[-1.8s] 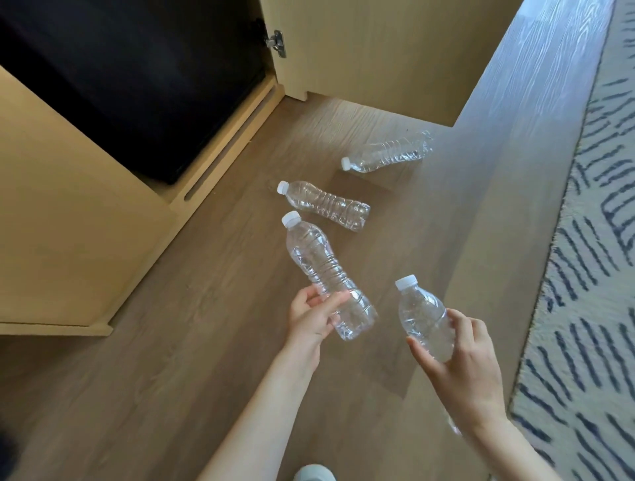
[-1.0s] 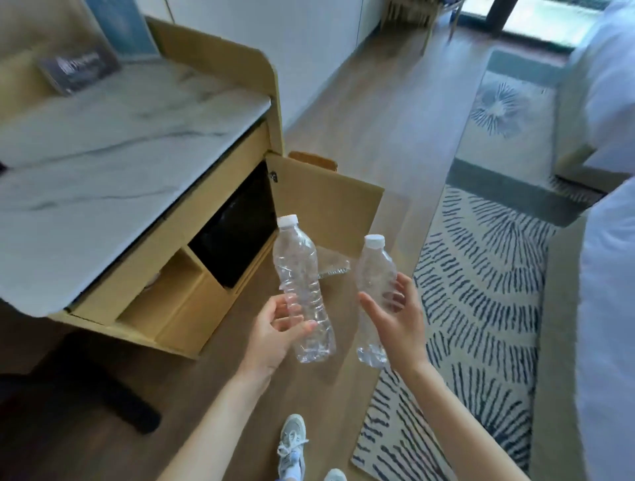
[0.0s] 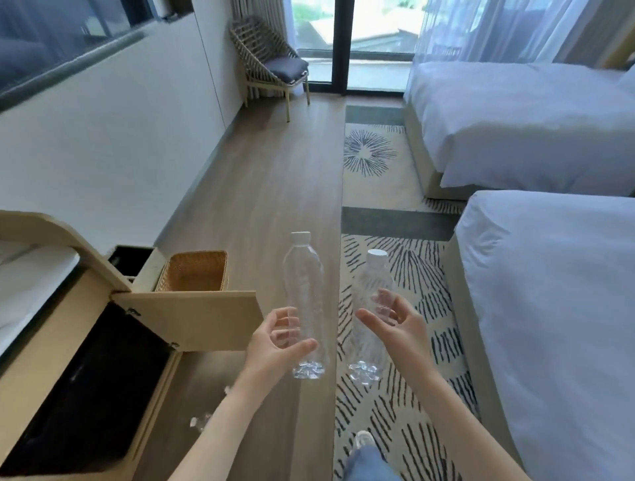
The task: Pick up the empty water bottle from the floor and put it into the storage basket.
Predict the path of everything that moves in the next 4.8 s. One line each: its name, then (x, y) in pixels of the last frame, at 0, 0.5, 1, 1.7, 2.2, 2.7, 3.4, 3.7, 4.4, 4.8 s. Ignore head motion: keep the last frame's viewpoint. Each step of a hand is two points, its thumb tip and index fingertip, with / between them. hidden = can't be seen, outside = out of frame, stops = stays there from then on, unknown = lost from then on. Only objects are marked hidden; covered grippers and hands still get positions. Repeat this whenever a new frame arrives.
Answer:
clear plastic water bottle: (305, 305) (337, 196) (303, 116) (249, 117) (191, 147) (139, 162) (151, 217) (183, 275) (205, 312) (205, 313)
clear plastic water bottle: (370, 317) (376, 201) (335, 122) (260, 105) (188, 131) (121, 143) (120, 206) (154, 266) (193, 309) (194, 310)
left hand: (318, 341)/(299, 311) (350, 213)/(333, 201) (314, 126)/(300, 121) (270, 112)/(253, 124) (206, 137)/(192, 152) (149, 144)/(147, 170) (152, 204)/(155, 212) (179, 262)/(187, 273) (201, 302)/(212, 310) (203, 302)/(212, 310)
right hand: (356, 315)/(371, 291) (368, 195)/(375, 185) (329, 113)/(333, 111) (259, 101)/(258, 104) (186, 130)/(182, 131) (117, 143)/(112, 150) (121, 208)/(115, 219) (157, 267)/(153, 280) (196, 312)/(189, 317) (196, 312)/(190, 318)

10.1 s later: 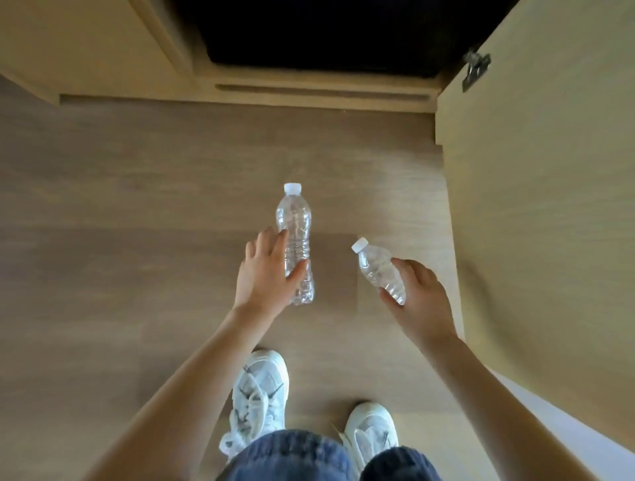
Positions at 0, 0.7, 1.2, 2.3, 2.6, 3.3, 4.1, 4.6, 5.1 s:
clear plastic water bottle: (296, 244) (306, 227) hidden hidden hidden hidden hidden hidden hidden
clear plastic water bottle: (383, 275) (405, 261) hidden hidden hidden hidden hidden hidden hidden
left hand: (302, 261)/(285, 232) (318, 280)/(285, 222) unknown
right hand: (382, 295)/(393, 267) (403, 297)/(446, 243) unknown

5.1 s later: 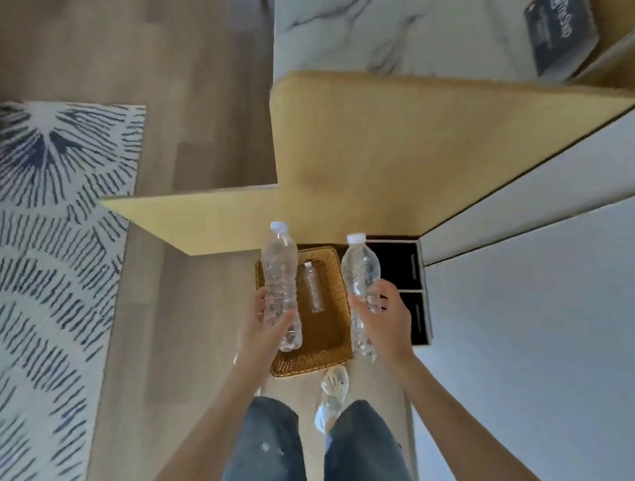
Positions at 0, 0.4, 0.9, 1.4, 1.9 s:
clear plastic water bottle: (283, 287) (285, 305) (285, 324) stops
clear plastic water bottle: (362, 297) (330, 305) (314, 325) stops
left hand: (293, 310)/(275, 291) (294, 316)/(277, 305) (292, 334)/(277, 327) (290, 334)/(276, 327) (291, 333)/(284, 324)
right hand: (349, 294)/(368, 283) (321, 301)/(335, 292) (307, 324)/(317, 317) stops

